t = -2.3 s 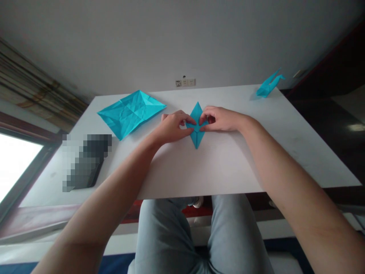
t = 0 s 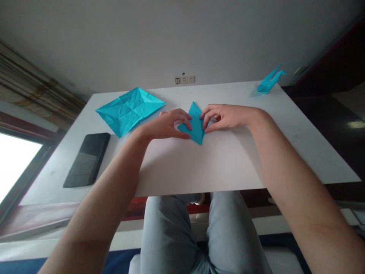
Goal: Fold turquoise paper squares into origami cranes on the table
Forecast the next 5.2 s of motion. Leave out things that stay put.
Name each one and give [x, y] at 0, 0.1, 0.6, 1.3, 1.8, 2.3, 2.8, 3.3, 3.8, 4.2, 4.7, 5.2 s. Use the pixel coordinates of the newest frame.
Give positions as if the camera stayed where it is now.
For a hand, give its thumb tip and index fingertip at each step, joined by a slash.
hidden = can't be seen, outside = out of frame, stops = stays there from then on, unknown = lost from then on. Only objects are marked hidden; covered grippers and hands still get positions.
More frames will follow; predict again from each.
partly folded turquoise origami paper: [196, 124] [195, 124] [196, 123] [202, 123] [200, 123] [201, 124] [198, 119] [200, 116] [199, 116] [200, 116] [199, 116] [198, 119]
left hand: [190, 137]/[190, 131] [190, 137]/[191, 131] [192, 135]/[191, 130] [196, 129]/[196, 127] [191, 116]/[191, 112] [191, 126]/[193, 119] [188, 120]/[188, 113] [187, 117]/[188, 112] [193, 123]/[197, 102] [196, 119]/[198, 107] [194, 125]/[199, 115] [190, 124]/[190, 104]
right hand: [204, 134]/[205, 131] [204, 133]/[205, 130] [204, 126]/[205, 126] [201, 120]/[206, 122] [200, 119]/[200, 121] [204, 124]/[204, 121] [203, 119]/[202, 118] [203, 110]/[202, 109] [204, 102]/[203, 103] [206, 97]/[204, 102] [204, 105]/[202, 103] [197, 116]/[196, 110]

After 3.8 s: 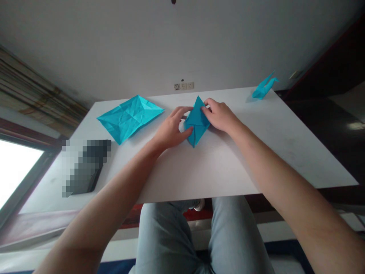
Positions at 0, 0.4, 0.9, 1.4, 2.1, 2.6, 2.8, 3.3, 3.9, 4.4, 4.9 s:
partly folded turquoise origami paper: [197, 122] [197, 122] [197, 122] [196, 124] [191, 133] [191, 133] [190, 132] [188, 135] [184, 137] stops
left hand: [191, 129]/[194, 109] [194, 125]/[196, 113] [192, 131]/[197, 121] [188, 130]/[188, 111] [188, 111]/[185, 113] [191, 121]/[184, 123] [188, 120]/[181, 123] [185, 127]/[185, 121] [191, 133]/[185, 123] [185, 152]/[186, 121] [185, 158]/[188, 120]
right hand: [201, 108]/[201, 109] [203, 104]/[202, 108] [201, 111]/[199, 109] [194, 123]/[193, 116] [196, 141]/[194, 137] [193, 126]/[189, 126] [192, 122]/[191, 125] [195, 130]/[192, 126] [192, 133]/[186, 128] [188, 142]/[182, 121] [188, 133]/[183, 117]

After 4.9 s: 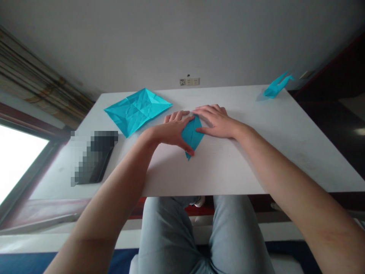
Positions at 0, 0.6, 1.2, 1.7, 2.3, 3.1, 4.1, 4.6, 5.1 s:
partly folded turquoise origami paper: [193, 135] [199, 126] [196, 111] [196, 106] [196, 106] [194, 119] [195, 128] [199, 127] [199, 127]
left hand: [191, 154]/[195, 117] [194, 127]/[190, 118] [190, 108]/[184, 109] [193, 102]/[183, 105] [194, 103]/[182, 100] [198, 109]/[191, 106] [201, 128]/[201, 115] [194, 127]/[195, 123] [199, 132]/[197, 131]
right hand: [196, 129]/[191, 113] [201, 126]/[201, 111] [201, 116]/[204, 112] [199, 114]/[202, 106] [200, 109]/[202, 94] [201, 114]/[200, 106] [203, 121]/[200, 116] [209, 124]/[205, 122] [205, 134]/[205, 130]

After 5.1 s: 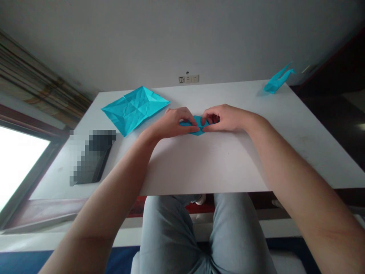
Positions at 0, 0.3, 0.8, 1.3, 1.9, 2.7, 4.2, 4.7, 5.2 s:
left hand: [197, 130]/[196, 128] [195, 127]/[194, 116] [196, 127]/[194, 117] [196, 127]/[197, 123] [197, 126]/[197, 121] [198, 121]/[187, 123] [190, 123]/[195, 120] [198, 134]/[198, 128] [195, 125]/[196, 125]
right hand: [204, 132]/[204, 127] [202, 128]/[201, 121] [202, 127]/[200, 118] [201, 124]/[202, 120] [202, 124]/[205, 121] [196, 117]/[202, 111] [203, 127]/[201, 123] [204, 134]/[204, 129] [202, 126]/[203, 124]

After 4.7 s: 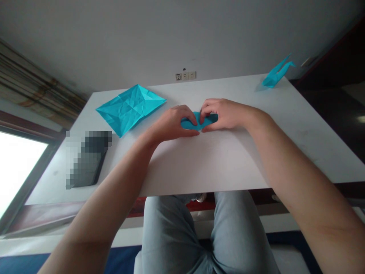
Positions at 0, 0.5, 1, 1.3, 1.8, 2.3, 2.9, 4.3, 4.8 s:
partly folded turquoise origami paper: [198, 121] [197, 119] [198, 117] [197, 120] [202, 124] [201, 127] [197, 105] [193, 90] [193, 93]
left hand: [195, 132]/[196, 126] [193, 123]/[194, 123] [194, 122]/[195, 116] [194, 122]/[196, 118] [196, 125]/[196, 121] [195, 125]/[188, 108] [195, 110]/[178, 98] [194, 96]/[183, 98] [191, 100]/[185, 102]
right hand: [202, 132]/[202, 126] [199, 124]/[200, 122] [199, 123]/[195, 113] [197, 123]/[196, 117] [200, 120]/[199, 118] [200, 128]/[202, 125] [195, 106]/[203, 103] [191, 95]/[201, 99] [189, 101]/[200, 102]

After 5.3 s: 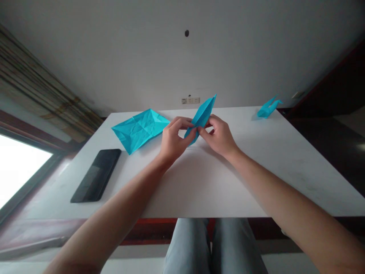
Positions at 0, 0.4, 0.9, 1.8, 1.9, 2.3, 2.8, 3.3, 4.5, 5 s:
left hand: [196, 129]/[193, 129] [193, 129]/[191, 129] [199, 128]/[194, 123] [192, 119]/[194, 123] [193, 121]/[195, 124] [197, 124]/[198, 127] [197, 124]/[197, 129] [200, 126]/[193, 129] [198, 123]/[191, 120] [198, 125]/[189, 119]
right hand: [197, 128]/[200, 128] [195, 133]/[198, 132] [198, 128]/[195, 127] [198, 125]/[201, 123] [197, 126]/[202, 123] [201, 122]/[201, 125] [197, 126]/[199, 124] [195, 127]/[200, 125] [198, 125]/[205, 114] [198, 125]/[204, 119]

